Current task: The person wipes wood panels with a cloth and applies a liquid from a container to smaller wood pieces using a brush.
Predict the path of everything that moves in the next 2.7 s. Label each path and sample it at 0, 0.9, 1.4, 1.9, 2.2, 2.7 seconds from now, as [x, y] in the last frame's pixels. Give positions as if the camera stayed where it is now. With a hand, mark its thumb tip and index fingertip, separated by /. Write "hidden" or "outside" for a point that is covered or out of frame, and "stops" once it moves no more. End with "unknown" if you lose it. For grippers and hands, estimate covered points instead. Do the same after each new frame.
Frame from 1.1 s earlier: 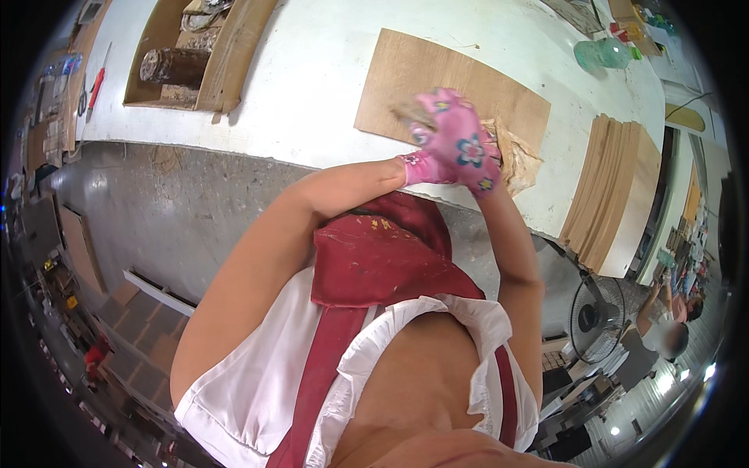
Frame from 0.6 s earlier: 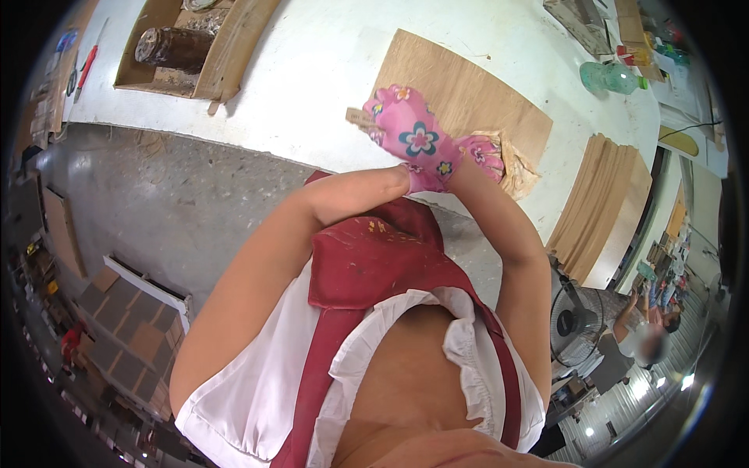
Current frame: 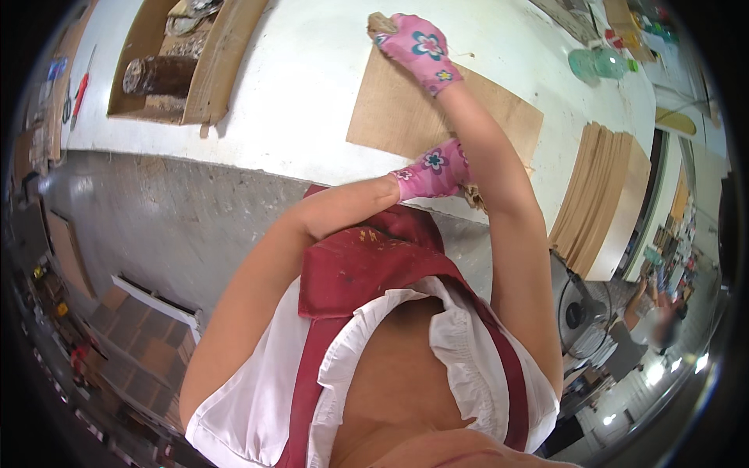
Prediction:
stained beige cloth: [477, 193] [438, 117] [434, 106] [430, 98] [436, 109] [448, 100]
small brown sanding block: [382, 27] [550, 121] [540, 142] [512, 216] [513, 200] [352, 150]
left hand: [463, 183]/[477, 168] [440, 108]/[449, 84] [434, 95]/[449, 69] [427, 74]/[436, 46] [415, 104]/[435, 73] [437, 92]/[459, 79]
right hand: [376, 31]/[395, 33] [555, 125]/[555, 123] [538, 147]/[542, 148] [507, 217]/[518, 216] [503, 199]/[517, 199] [349, 165]/[358, 149]

